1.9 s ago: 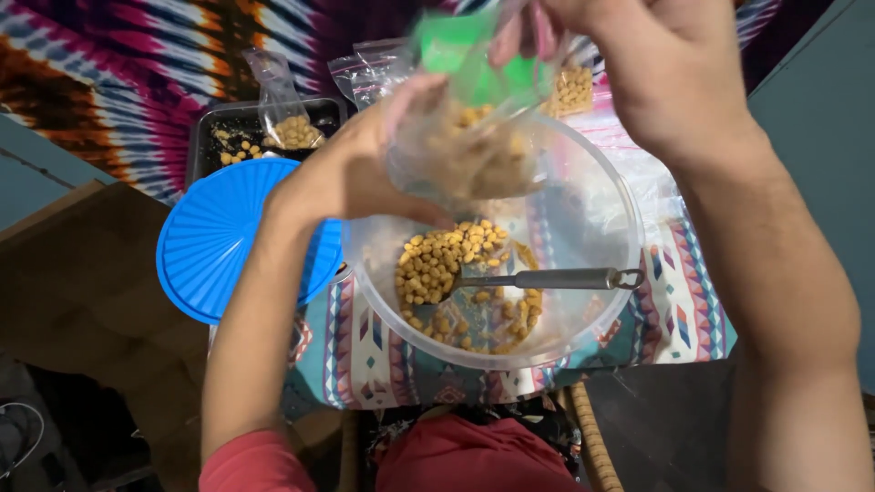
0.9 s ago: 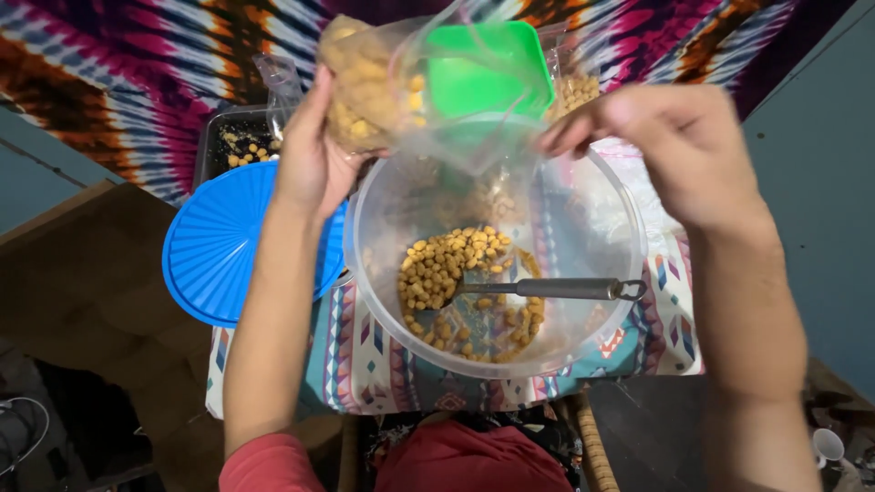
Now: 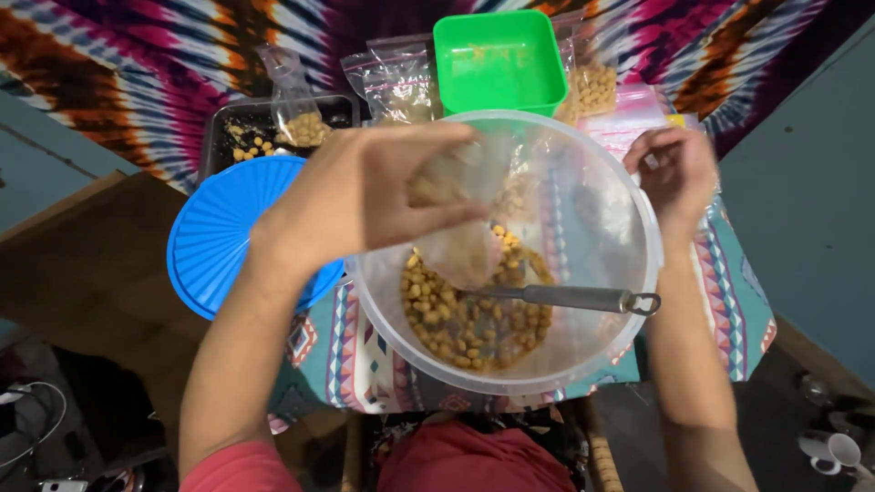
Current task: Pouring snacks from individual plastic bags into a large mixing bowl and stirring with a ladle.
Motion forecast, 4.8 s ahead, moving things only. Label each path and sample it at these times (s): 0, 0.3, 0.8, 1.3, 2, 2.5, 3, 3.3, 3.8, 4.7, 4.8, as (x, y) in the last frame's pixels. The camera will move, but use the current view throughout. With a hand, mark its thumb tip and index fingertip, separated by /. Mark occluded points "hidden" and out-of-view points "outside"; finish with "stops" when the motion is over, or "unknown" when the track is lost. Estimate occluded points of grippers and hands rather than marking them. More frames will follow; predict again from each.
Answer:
clear zip bag of yellow snacks: (462, 205) (497, 226) (491, 197) (488, 169) (555, 126) (560, 146) (572, 119) (573, 101) (556, 88) (696, 116) (713, 120)
left hand: (485, 217)/(480, 137) (528, 256)/(527, 172) (493, 200)/(486, 98) (495, 238)/(487, 116) (449, 105)/(440, 62) (469, 173)/(427, 65) (456, 189)/(435, 91) (442, 166)/(418, 99) (399, 95)/(362, 53) (407, 34)/outside (368, 88)/(360, 51)
right hand: (686, 142)/(657, 147) (590, 198)/(587, 114) (580, 147)/(588, 147) (577, 140)/(569, 126) (631, 146)/(633, 135) (677, 102)/(640, 105) (722, 75)/(686, 70) (744, 75)/(723, 51) (741, 60)/(732, 79) unknown

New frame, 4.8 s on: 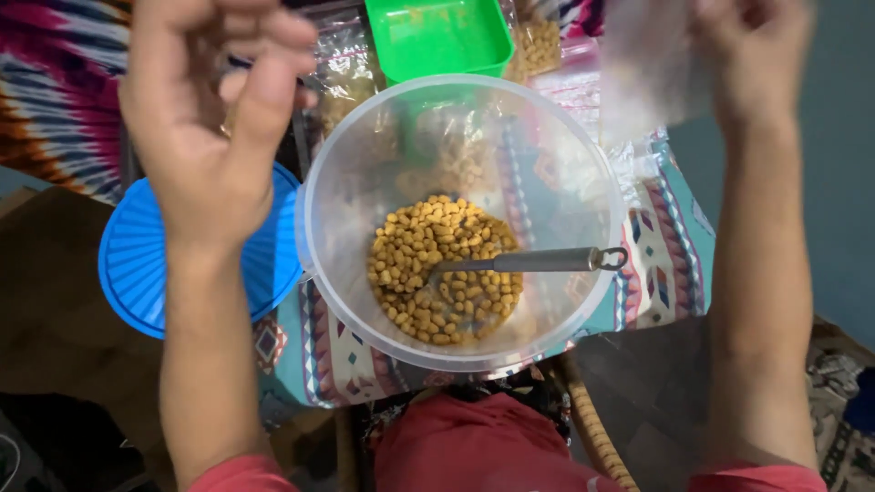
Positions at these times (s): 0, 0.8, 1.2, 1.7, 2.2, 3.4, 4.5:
clear zip bag of yellow snacks: (519, 35) (519, 35) (519, 35) (519, 35) hidden outside (358, 233)
left hand: (281, 56)/(266, 13) (597, 222)/(661, 91) (426, 106)/(425, 24) (476, 180)/(489, 103) (411, 180)/(405, 114) (421, 200)/(416, 126) (403, 220)/(420, 180)
right hand: (693, 15)/(714, 2) (569, 19)/(457, 49) (535, 103)/(474, 147) (473, 154)/(460, 152) outside outside (436, 215)/(425, 191)

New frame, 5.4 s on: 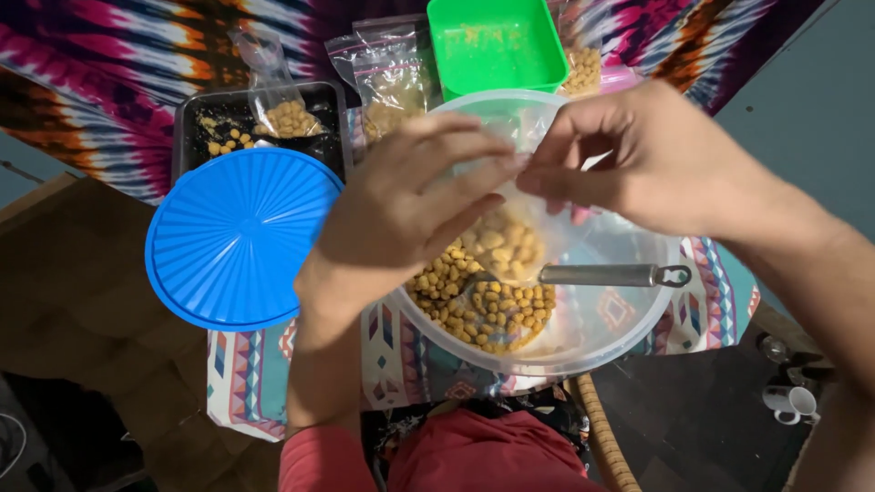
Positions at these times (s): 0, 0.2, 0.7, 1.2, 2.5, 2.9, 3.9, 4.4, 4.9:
clear zip bag of yellow snacks: (509, 230) (494, 234) (505, 242) (493, 252) (497, 259) (492, 242) (499, 214) (550, 77) (402, 65)
left hand: (506, 203)/(513, 156) (487, 193)/(496, 165) (493, 208)/(487, 189) (486, 204)/(469, 200) (503, 230)/(508, 193) (491, 213)/(493, 200) (497, 227)/(492, 220) (472, 218)/(414, 38) (308, 89)/(337, 33)
right hand: (530, 188)/(532, 192) (509, 200)/(536, 217) (515, 202)/(528, 226) (500, 196)/(547, 222) (509, 211)/(534, 255) (518, 208)/(554, 232) (546, 135)/(563, 169) (632, 0)/(681, 23) (586, 18)/(535, 35)

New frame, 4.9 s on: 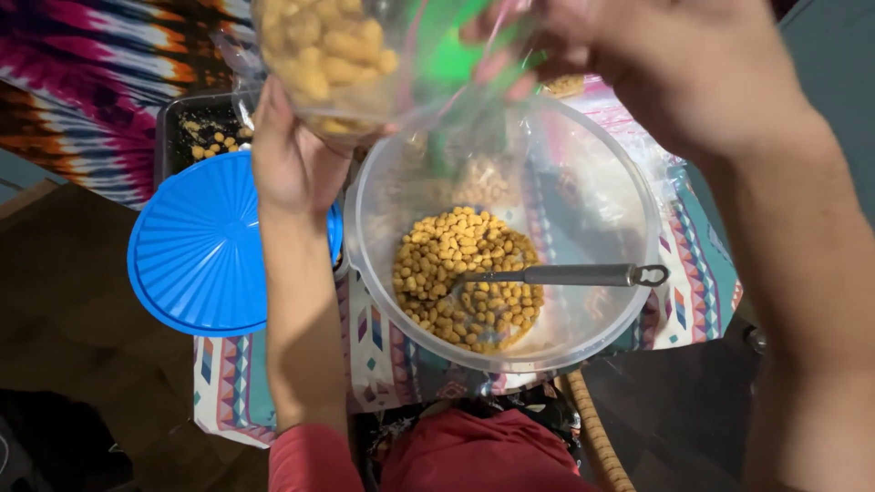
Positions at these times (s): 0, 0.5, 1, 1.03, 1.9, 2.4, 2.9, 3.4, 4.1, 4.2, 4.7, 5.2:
clear zip bag of yellow snacks: (376, 61) (368, 53) (403, 97) (403, 97) (395, 96) (404, 100) (404, 102) (404, 105) (397, 109) (394, 109) (388, 112) (377, 108)
left hand: (287, 88)/(316, 32) (242, 57)/(316, 17) (328, 74)/(341, 38) (329, 75)/(339, 38) (353, 96)/(317, 25) (362, 96)/(337, 33) (368, 102)/(333, 30) (367, 111)/(330, 29) (370, 115)/(326, 29) (367, 114)/(324, 32) (369, 115)/(316, 31) (368, 116)/(300, 29)
right hand: (555, 14)/(508, 31) (630, 68)/(584, 52) (624, 123)/(549, 47) (625, 126)/(547, 53) (591, 149)/(534, 97) (575, 162)/(529, 105) (582, 163)/(534, 99) (590, 159)/(538, 96) (592, 155)/(533, 111) (587, 154)/(532, 108) (581, 156)/(529, 111) (573, 161)/(521, 123)

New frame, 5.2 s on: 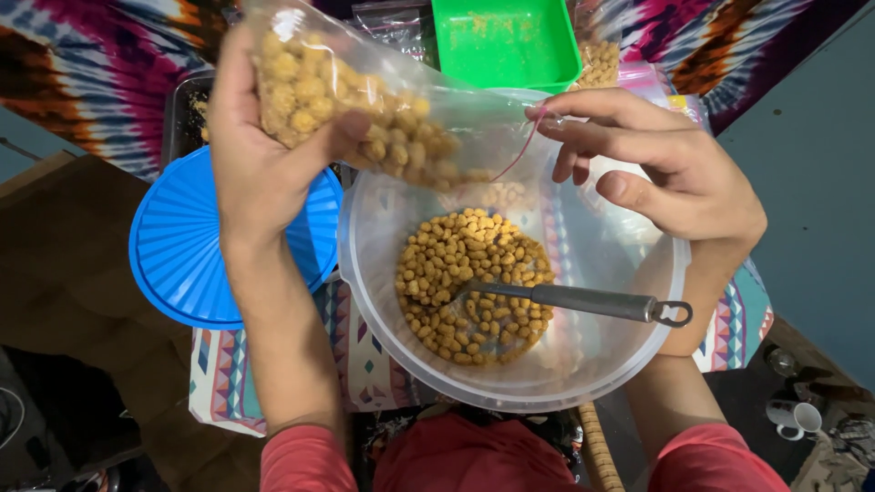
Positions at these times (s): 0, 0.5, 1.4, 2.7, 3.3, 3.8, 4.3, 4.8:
clear zip bag of yellow snacks: (380, 109) (376, 113) (374, 119) (381, 138) (397, 145) (409, 155) (412, 160) (448, 186)
left hand: (369, 117)/(295, 14) (355, 112)/(282, 33) (357, 116)/(291, 49) (359, 122)/(301, 52) (403, 148)/(343, 72) (429, 151)/(371, 82) (439, 159)/(393, 95) (474, 218)/(458, 135)
right hand: (602, 182)/(545, 132) (602, 181)/(545, 141) (598, 184)/(536, 163) (582, 211)/(534, 183) (577, 178)/(539, 173) (562, 198)/(535, 192) (559, 219)/(532, 215) (564, 236)/(516, 197)

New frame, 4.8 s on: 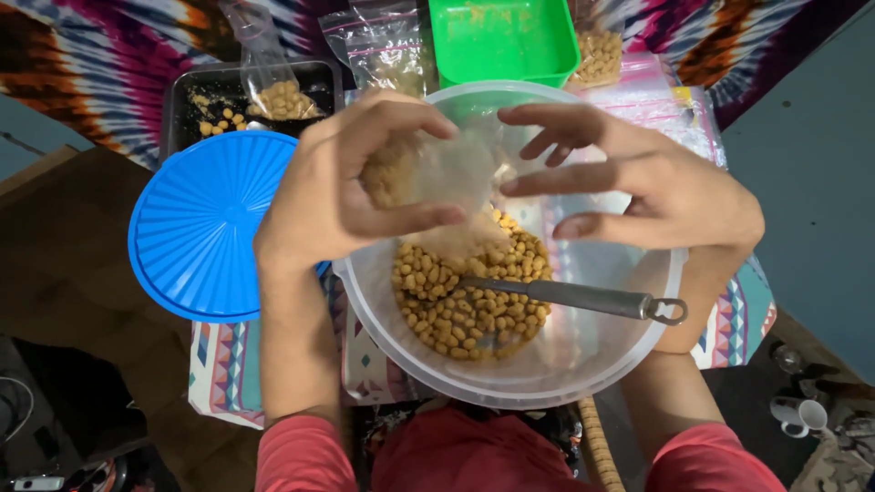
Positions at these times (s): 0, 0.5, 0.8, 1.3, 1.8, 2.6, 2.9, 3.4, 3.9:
clear zip bag of yellow snacks: (437, 184) (446, 196) (451, 173) (486, 169) (478, 179) (480, 196) (482, 187) (492, 178) (530, 125)
left hand: (464, 217)/(447, 132) (468, 236)/(456, 149) (463, 241)/(448, 102) (412, 130)/(402, 108) (399, 118)/(379, 131) (406, 122)/(381, 140) (406, 136)/(381, 145) (419, 142)/(401, 139) (455, 204)/(450, 165)
right hand: (556, 235)/(508, 195) (576, 276)/(521, 219) (570, 235)/(528, 170) (629, 193)/(564, 139) (623, 183)/(560, 144) (599, 201)/(551, 147) (626, 154)/(571, 134) (588, 154)/(580, 176) (615, 161)/(601, 125)

